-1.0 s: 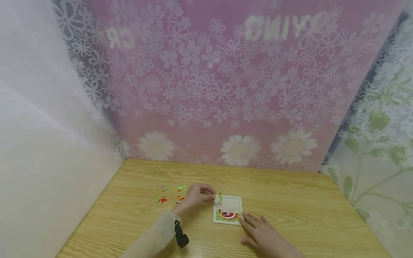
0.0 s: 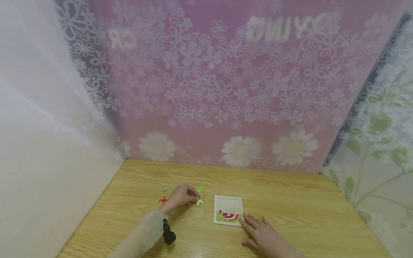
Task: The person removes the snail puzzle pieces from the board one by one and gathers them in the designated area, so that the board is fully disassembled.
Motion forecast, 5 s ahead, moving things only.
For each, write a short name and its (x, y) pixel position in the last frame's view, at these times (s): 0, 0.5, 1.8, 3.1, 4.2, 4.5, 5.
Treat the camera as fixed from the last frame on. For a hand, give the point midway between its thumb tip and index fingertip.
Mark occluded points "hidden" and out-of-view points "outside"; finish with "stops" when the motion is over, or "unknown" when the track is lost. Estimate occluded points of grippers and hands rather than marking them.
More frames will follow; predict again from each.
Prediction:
left hand: (203, 198) (203, 199) (221, 196) (228, 206) (228, 206) (228, 207) (226, 214)

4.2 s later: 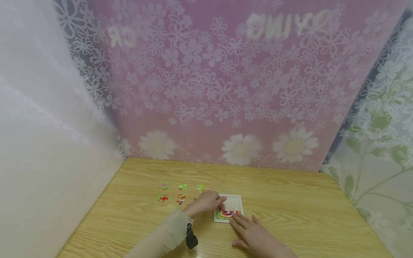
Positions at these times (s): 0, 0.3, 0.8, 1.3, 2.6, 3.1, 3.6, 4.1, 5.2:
green corner puzzle piece with red patch: (219, 214) (219, 214) (220, 215) (220, 214) (219, 204) (203, 203) (187, 202) (170, 203) (156, 213)
left hand: (228, 204) (228, 205) (227, 212) (227, 213) (222, 199) (208, 197) (192, 195) (176, 195) (164, 209)

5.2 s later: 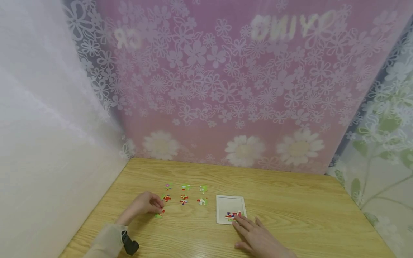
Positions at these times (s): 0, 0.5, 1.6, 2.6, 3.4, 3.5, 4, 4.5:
left hand: (167, 209) (169, 196) (206, 188) (231, 203) (236, 207) (236, 207) (239, 208) (235, 208)
right hand: (238, 232) (238, 232) (242, 228) (247, 230) stops

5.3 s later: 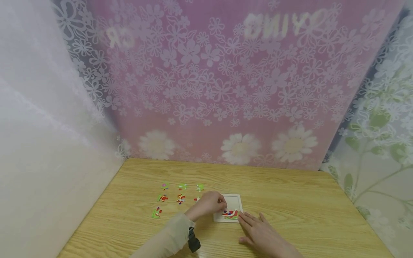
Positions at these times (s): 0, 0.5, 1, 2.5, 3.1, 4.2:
red, white and purple striped puzzle piece: (229, 214) (228, 214) (228, 212) (218, 205) (201, 199) (177, 213)
left hand: (230, 206) (230, 204) (232, 207) (220, 200) (204, 194) (182, 208)

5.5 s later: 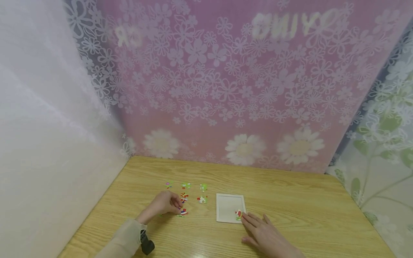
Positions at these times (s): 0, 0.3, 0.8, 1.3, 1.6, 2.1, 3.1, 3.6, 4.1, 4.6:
red and green corner puzzle piece: (239, 215) (239, 215) (239, 215) (239, 215) (239, 215) (239, 215) (240, 214) (240, 214) (232, 207) (219, 197)
left hand: (186, 209) (186, 195) (198, 183) (221, 185) (233, 193) (244, 211) (244, 214) (244, 208) (236, 200) (223, 191)

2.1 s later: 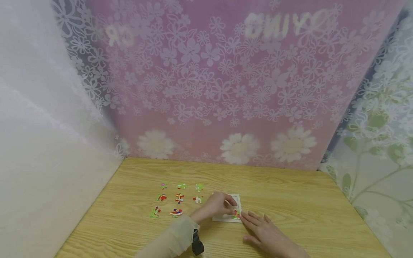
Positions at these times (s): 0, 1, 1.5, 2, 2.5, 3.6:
red and green corner puzzle piece: (236, 214) (236, 213) (236, 213) (227, 206) (214, 197) (198, 212)
left hand: (240, 209) (239, 213) (239, 207) (232, 199) (219, 191) (204, 206)

